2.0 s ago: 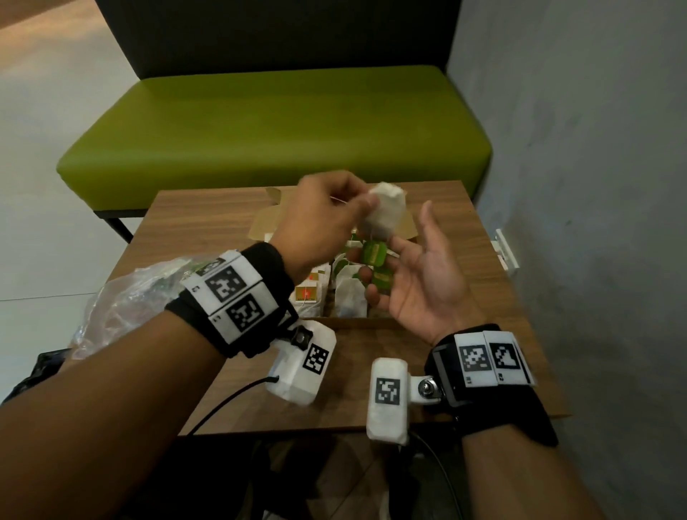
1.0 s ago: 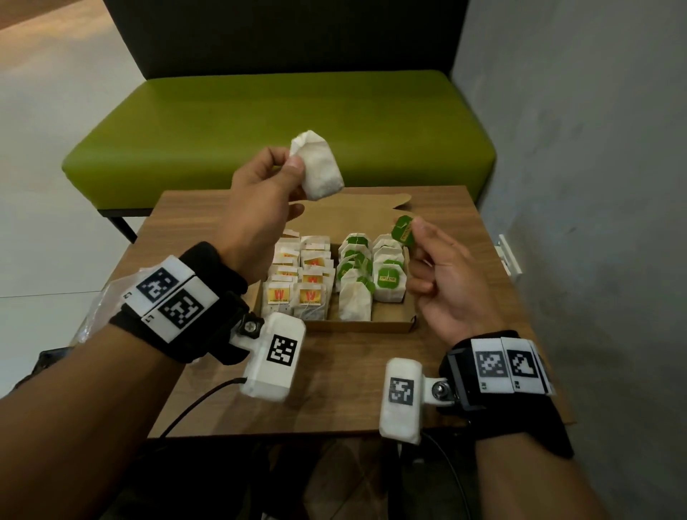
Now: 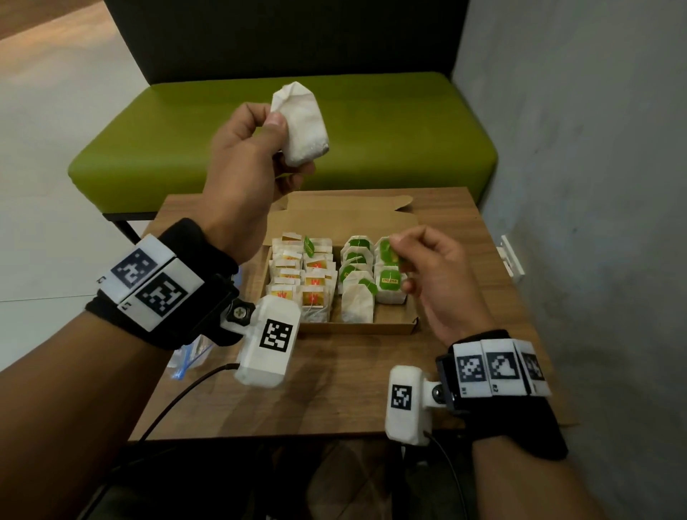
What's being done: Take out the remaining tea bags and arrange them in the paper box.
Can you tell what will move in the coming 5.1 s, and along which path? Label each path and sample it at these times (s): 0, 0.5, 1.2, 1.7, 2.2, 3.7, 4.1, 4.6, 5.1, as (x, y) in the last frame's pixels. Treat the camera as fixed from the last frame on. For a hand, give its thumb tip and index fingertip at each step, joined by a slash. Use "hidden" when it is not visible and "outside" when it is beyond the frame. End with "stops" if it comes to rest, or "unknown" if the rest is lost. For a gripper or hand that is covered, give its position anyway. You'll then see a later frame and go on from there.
white tea bag with green tag: (301, 124) (274, 143) (325, 234) (348, 277) (328, 202) (355, 298) stops
white tea bag with green tag: hidden hidden hidden hidden (299, 292) hidden hidden (312, 287) (284, 240)
left hand: (279, 116)/(289, 126) (267, 135)/(270, 143) (366, 287)/(351, 265) (347, 263)/(338, 262) (309, 182)/(311, 199) (358, 285)/(357, 282) (347, 265)/(339, 263) (315, 295)/(303, 271) (277, 215)/(279, 218)
right hand: (394, 240)/(396, 248) (371, 283)/(375, 294) (400, 238)/(402, 235) (404, 231)/(406, 222) (386, 251)/(385, 241) (374, 285)/(370, 264) (371, 268)/(368, 260) (335, 268)/(334, 265) (345, 247)/(341, 242)

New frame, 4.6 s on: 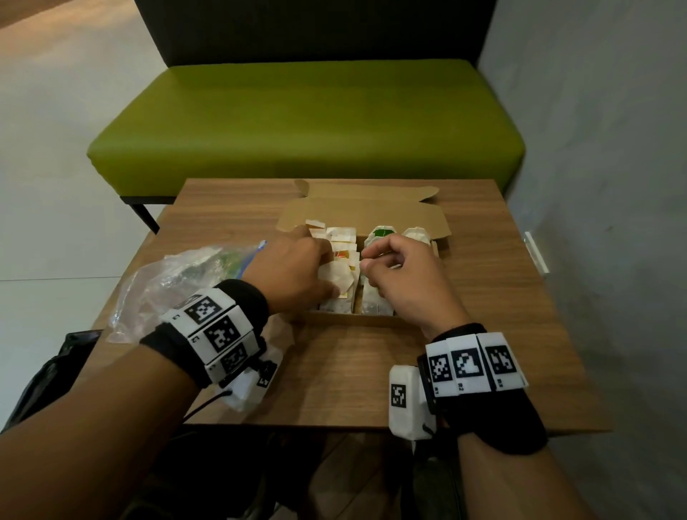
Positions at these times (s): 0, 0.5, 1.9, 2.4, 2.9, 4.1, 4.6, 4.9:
white tea bag with green tag: (336, 277) (313, 227) (364, 240) (350, 225) (352, 237) (370, 231) (360, 219) (363, 227)
left hand: (339, 285)/(326, 261) (306, 201)/(307, 205) (351, 220)/(352, 229) (333, 214)/(336, 226) (339, 224)/(340, 235) (355, 231)/(359, 237) (346, 219)/(347, 223) (351, 227)/(351, 230)
right hand: (361, 258)/(360, 255) (373, 236)/(370, 232) (383, 214)/(375, 223) (392, 236)/(395, 248) (370, 240)/(372, 248) (379, 245)/(366, 222) (367, 246)/(373, 224) (383, 236)/(376, 226)

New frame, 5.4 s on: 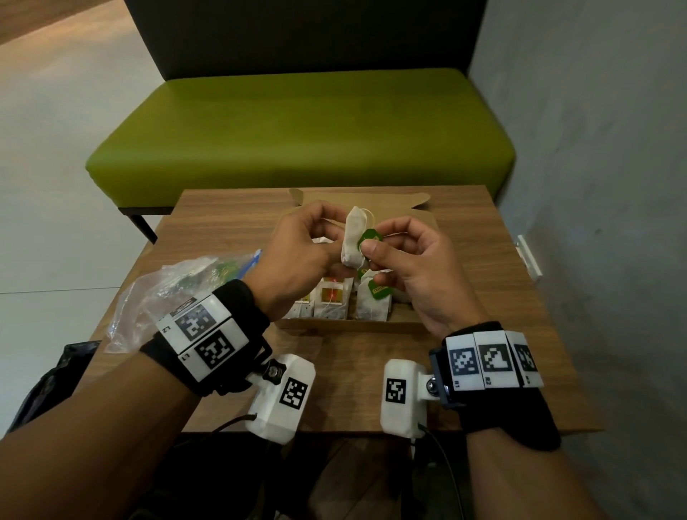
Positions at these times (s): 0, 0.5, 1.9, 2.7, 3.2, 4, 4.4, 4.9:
clear zip bag with blue seal: (166, 294) (166, 294) (166, 294) (166, 294) (166, 294) (170, 317) (134, 324) (127, 324)
white tea bag with green tag: (354, 237) (368, 233) (371, 303) stops
bunch of green-tagged tea bags: (220, 272) (220, 272) (220, 272) (220, 272) (220, 272) (220, 272) (220, 272) (215, 292)
left hand: (358, 247)/(357, 225) (360, 225)/(371, 228) (362, 305)/(363, 300) (364, 293)/(352, 266) (358, 290)/(353, 283) (182, 279)/(178, 263) (160, 281)/(176, 274) (153, 301)/(171, 296)
right hand: (362, 247)/(373, 232) (389, 236)/(388, 232) (392, 288)/(375, 294) (390, 292)/(376, 280) (411, 264)/(402, 262) (240, 303)/(241, 321) (225, 322)/(216, 317) (233, 298)/(218, 315)

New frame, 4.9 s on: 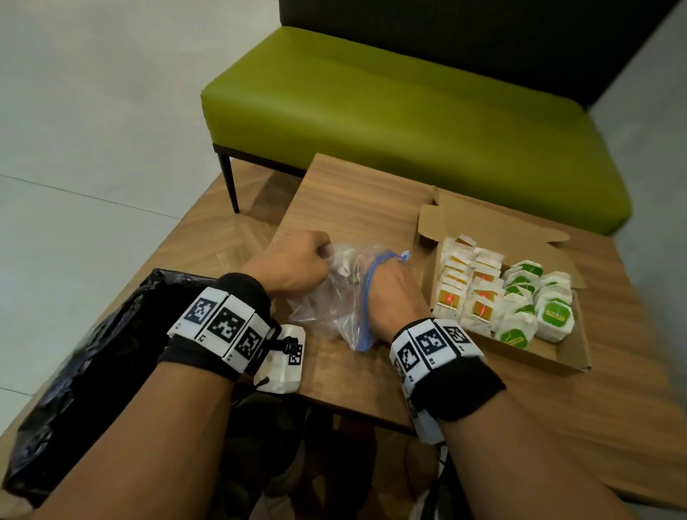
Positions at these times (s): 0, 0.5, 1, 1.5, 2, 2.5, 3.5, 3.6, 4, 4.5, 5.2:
clear zip bag with blue seal: (341, 294) (339, 296) (336, 284) (337, 289) (360, 281) (379, 291) (559, 320) stops
white tea bag with green tag: hidden hidden hidden hidden (444, 221) (516, 236) (671, 294) (680, 296) (663, 310) (654, 317) (609, 344)
bunch of green-tagged tea bags: (347, 268) (342, 274) (349, 275) (392, 269) (443, 262) (482, 273) (567, 325) (575, 328) (577, 349) (572, 361) (580, 335)
left hand: (313, 266)/(331, 266) (315, 263)/(337, 260) (301, 249)/(312, 254) (314, 257)/(322, 265) (319, 238)/(313, 225) (363, 298)/(367, 266) (589, 260)/(576, 267) (594, 260)/(588, 267) (597, 269)/(590, 274) (601, 276)/(598, 268) (572, 317)/(570, 312)
right hand: (376, 283)/(371, 298) (351, 294)/(350, 301) (362, 283)/(361, 305) (363, 284)/(361, 290) (434, 234)/(429, 234) (488, 238)/(484, 244) (598, 284)/(602, 291) (607, 288)/(613, 299) (592, 299)/(596, 310) (594, 297)/(584, 293) (614, 300)/(602, 302)

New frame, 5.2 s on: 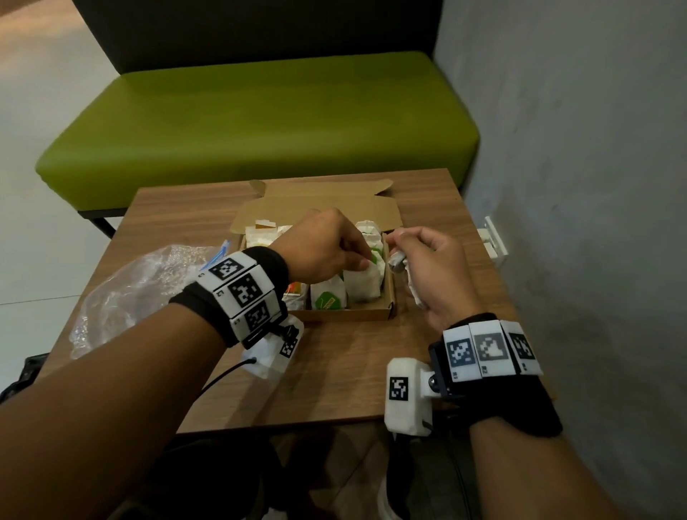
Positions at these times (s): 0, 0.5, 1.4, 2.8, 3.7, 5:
white tea bag with green tag: hidden hidden (366, 230) (317, 180) (318, 174) (337, 249)
bunch of green-tagged tea bags: (405, 273) (404, 266) (398, 277) (387, 288) (391, 283) (397, 263)
left hand: (369, 262)/(371, 257) (384, 211)/(374, 219) (349, 236)/(363, 219) (302, 163)/(304, 176) (302, 153)/(318, 160) (339, 217)/(335, 232)
right hand: (394, 232)/(384, 238) (416, 214)/(384, 238) (365, 240)/(361, 232) (346, 255)/(352, 264) (365, 244)/(365, 242) (358, 230)/(363, 228)

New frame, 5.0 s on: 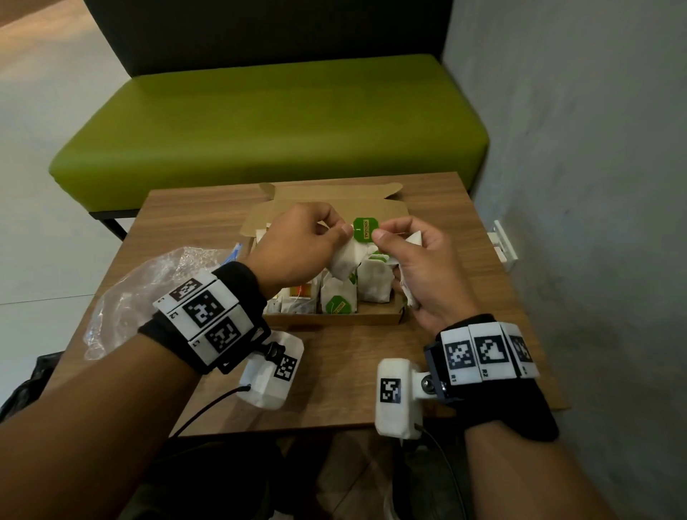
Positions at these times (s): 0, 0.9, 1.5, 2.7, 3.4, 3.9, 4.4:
white tea bag with green tag: (349, 253) (371, 247) (375, 284) stops
white tea bag with green tag: hidden hidden hidden (369, 226) (350, 210) (360, 214) (356, 205)
bunch of green-tagged tea bags: (409, 268) (412, 271) (412, 272) (421, 257) hidden hidden hidden
left hand: (350, 221)/(347, 236) (373, 242)/(370, 245) (375, 269)/(370, 262) (357, 234)/(357, 232) (344, 193)/(344, 198) (347, 198)/(345, 206) (361, 206)/(335, 191)
right hand: (370, 234)/(375, 232) (403, 215)/(392, 235) (412, 222)/(394, 238) (419, 205)/(415, 225) (362, 253)/(363, 231) (382, 208)/(374, 189) (369, 207)/(361, 199)

